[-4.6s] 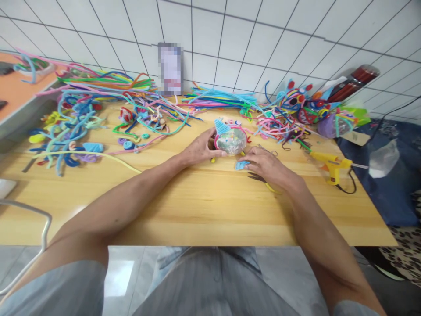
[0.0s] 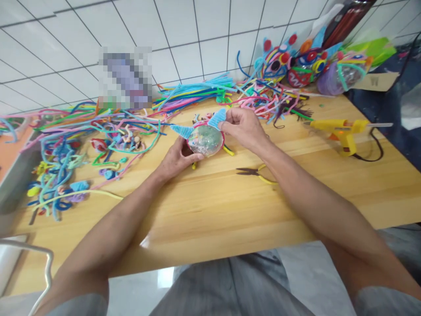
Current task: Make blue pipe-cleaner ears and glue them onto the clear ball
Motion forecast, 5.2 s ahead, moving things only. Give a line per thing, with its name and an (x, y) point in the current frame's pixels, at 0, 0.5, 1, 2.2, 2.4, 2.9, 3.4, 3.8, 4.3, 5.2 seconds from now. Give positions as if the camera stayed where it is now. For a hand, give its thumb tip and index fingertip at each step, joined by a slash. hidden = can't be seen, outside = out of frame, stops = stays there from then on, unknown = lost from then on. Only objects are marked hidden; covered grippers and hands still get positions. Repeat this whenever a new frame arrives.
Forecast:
blue pipe-cleaner ear: (218, 119) (218, 120) (220, 120) (225, 118) (209, 153) (203, 155) (179, 130) (147, 45) (141, 51) (144, 59)
yellow hot glue gun: (341, 131) (341, 131) (341, 131) (341, 131) (341, 131) (341, 131) (328, 107) (309, 70) (278, 74) (281, 74)
left hand: (204, 157)/(197, 137) (206, 157)/(198, 138) (207, 157)/(200, 136) (165, 127)/(161, 112) (203, 163)/(203, 149) (209, 164)/(193, 170) (185, 135)/(181, 146) (145, 24)/(170, 85) (136, 31)/(167, 83) (142, 36)/(177, 84)
right hand: (216, 123)/(232, 127) (220, 125)/(232, 127) (219, 127)/(225, 129) (224, 123)/(231, 126) (217, 152)/(221, 157) (333, 144)/(340, 141) unknown

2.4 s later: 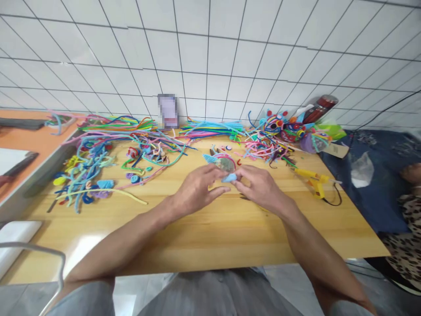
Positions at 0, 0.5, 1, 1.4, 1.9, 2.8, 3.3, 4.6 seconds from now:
blue pipe-cleaner ear: (230, 178) (228, 179) (222, 163) (231, 131) (222, 127) (223, 131) stops
yellow hot glue gun: (314, 179) (314, 179) (305, 164) (295, 147) (280, 145) (281, 145) stops
left hand: (228, 185)/(228, 175) (232, 186)/(217, 188) (229, 167)/(218, 171) (241, 133)/(230, 143) (231, 129)/(224, 139) (234, 132)/(230, 141) stops
right hand: (235, 179)/(238, 183) (310, 188)/(314, 187) unknown

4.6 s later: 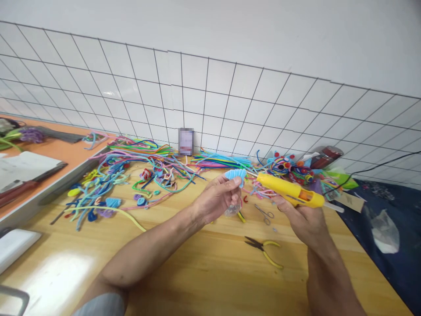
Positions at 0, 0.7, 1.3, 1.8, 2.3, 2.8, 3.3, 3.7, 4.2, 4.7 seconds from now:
blue pipe-cleaner ear: (236, 174) (234, 172) (232, 170) (232, 169) (232, 169) (231, 168) (231, 169) (241, 183) (246, 192) (247, 227)
yellow hot glue gun: (291, 190) (287, 192) (286, 192) (285, 192) (285, 193) (284, 193) (295, 192) (332, 216) (343, 236) (340, 232)
left hand: (245, 178)/(238, 183) (240, 176)/(234, 181) (242, 174)/(235, 178) (241, 173)/(234, 180) (239, 173)/(234, 180) (239, 172)/(234, 181) (239, 173)/(232, 179) (246, 192)/(236, 193) (251, 202)/(243, 199) (243, 229)/(241, 234)
right hand: (273, 195)/(273, 199) (270, 197)/(268, 197) (269, 200)/(269, 202) (269, 200)/(269, 199) (269, 200)/(269, 200) (269, 200)/(268, 201) (278, 198)/(277, 199) (325, 221)/(325, 220) (343, 240)/(348, 245) (255, 230)/(253, 226)

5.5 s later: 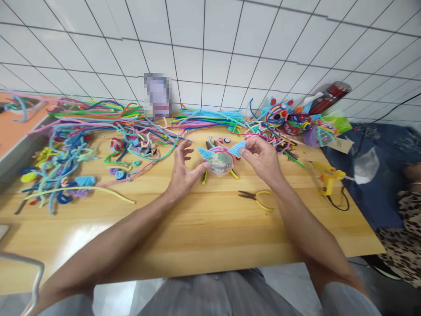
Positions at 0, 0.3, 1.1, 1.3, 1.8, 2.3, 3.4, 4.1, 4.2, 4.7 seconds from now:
left hand: (210, 164)/(191, 141) (223, 173)/(208, 143) (224, 175)/(216, 148) stops
right hand: (240, 150)/(244, 151) (239, 150)/(242, 150) (231, 150)/(238, 149) (230, 150)/(238, 150) (229, 150)/(237, 150) (229, 152)/(237, 151) (229, 152)/(235, 154) (230, 154)/(233, 154) (230, 154)/(233, 155) (231, 156)/(237, 155)

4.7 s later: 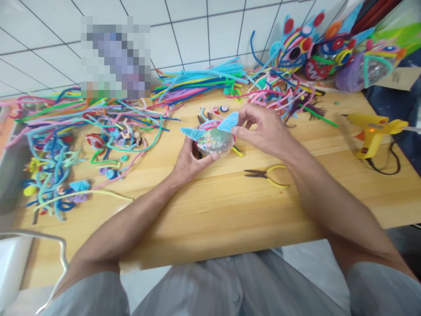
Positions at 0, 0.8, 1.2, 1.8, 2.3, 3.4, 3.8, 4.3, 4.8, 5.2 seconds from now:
left hand: (219, 159)/(206, 124) (202, 156)/(187, 113) (229, 142)/(227, 109) (218, 126)/(221, 124) (216, 127)/(218, 129) (217, 122)/(219, 122) (172, 120)/(183, 137) (188, 154)/(187, 159) (188, 157)/(189, 155) (211, 157)/(201, 132)
right hand: (227, 130)/(235, 127) (227, 133)/(231, 125) (232, 130)/(235, 128) (232, 132)/(236, 132) (233, 133)/(236, 133) (238, 127)/(244, 120) (247, 149)/(250, 143) (244, 149)/(249, 143) (238, 151)/(244, 143) (226, 153)/(232, 131)

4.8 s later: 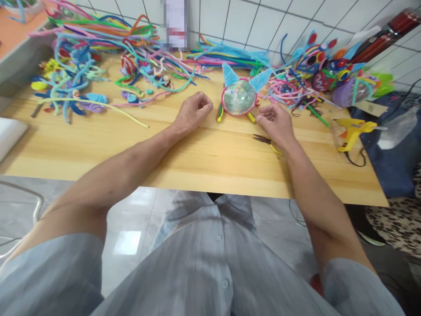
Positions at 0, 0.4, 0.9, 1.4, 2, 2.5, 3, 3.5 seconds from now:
left hand: (210, 106)/(211, 107) (229, 113)/(227, 91) (233, 111)/(231, 87) (230, 110)/(230, 87) (232, 109)/(229, 87) (231, 103)/(229, 87) (230, 101)/(229, 87) (233, 107)/(228, 82)
right hand: (253, 116)/(259, 112) (243, 114)/(252, 99) (240, 111)/(244, 101) (244, 107)/(246, 97) (245, 108)/(246, 98) (247, 106)/(248, 99) stops

